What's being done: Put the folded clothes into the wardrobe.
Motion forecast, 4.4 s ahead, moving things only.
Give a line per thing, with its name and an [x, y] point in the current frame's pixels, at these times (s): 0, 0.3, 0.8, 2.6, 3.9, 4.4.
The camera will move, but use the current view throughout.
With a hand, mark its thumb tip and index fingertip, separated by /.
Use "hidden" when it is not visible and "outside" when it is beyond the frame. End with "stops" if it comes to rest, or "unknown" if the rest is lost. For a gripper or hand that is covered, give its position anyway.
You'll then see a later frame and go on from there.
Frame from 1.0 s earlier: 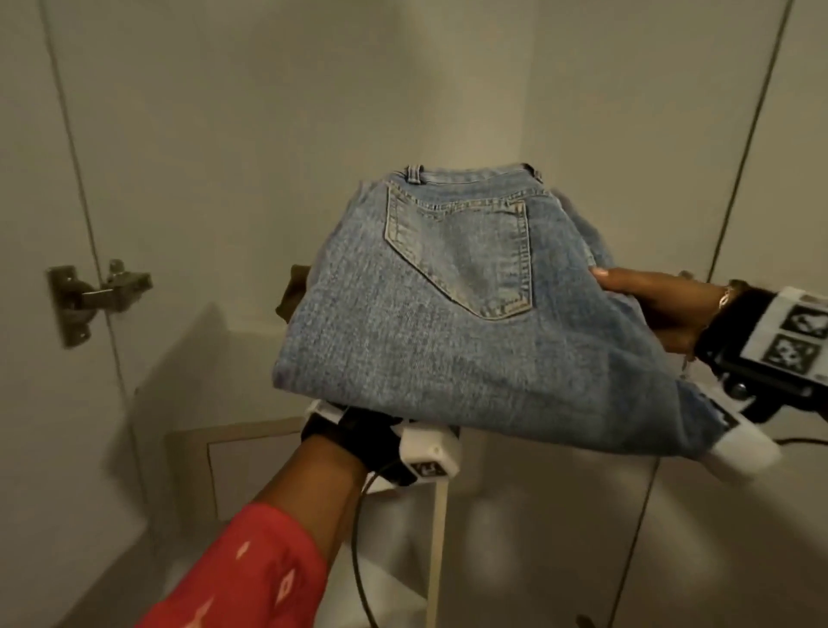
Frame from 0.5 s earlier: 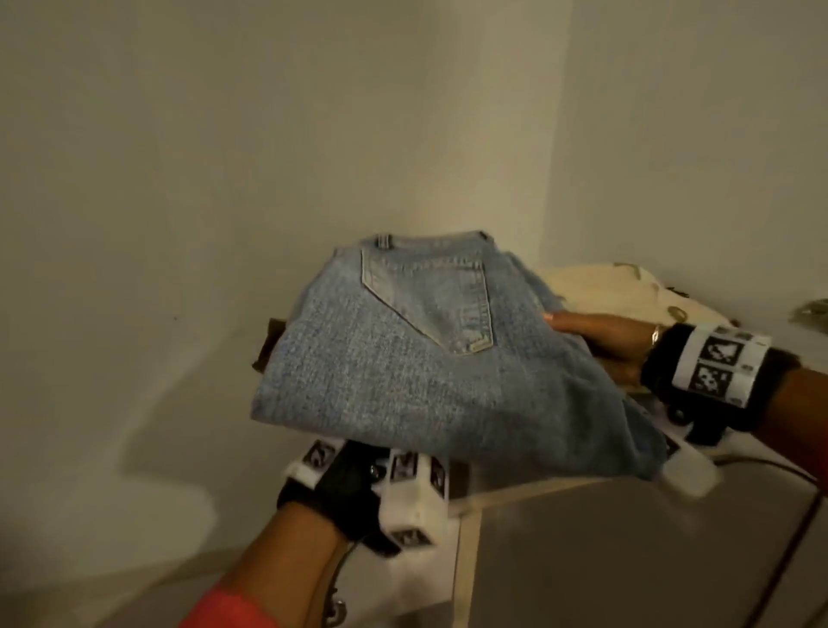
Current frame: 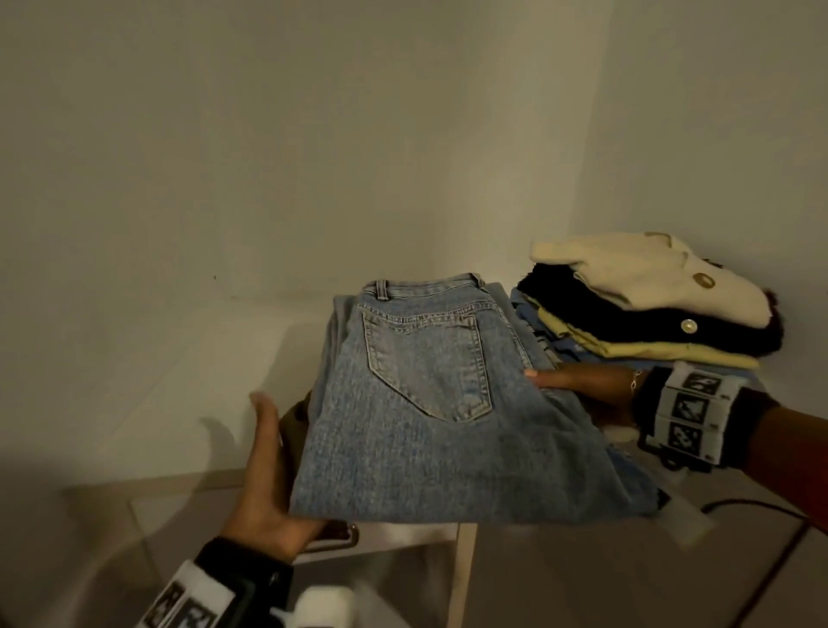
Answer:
folded blue jeans: [446, 408] [460, 431] [457, 388] [400, 236] [442, 356] [437, 352]
folded grey and brown clothes: [323, 363] [332, 373] [336, 350] [451, 428] stops
left hand: [268, 392]/[353, 382] [339, 473]/[371, 430] [364, 388]/[363, 379] [307, 334]/[312, 327] [373, 311]/[375, 315] [389, 343]/[376, 357]
right hand: [532, 386]/[504, 395] [671, 434]/[571, 383] [564, 434]/[572, 373] [491, 162]/[495, 172] [497, 311]/[516, 339] [526, 345]/[524, 348]

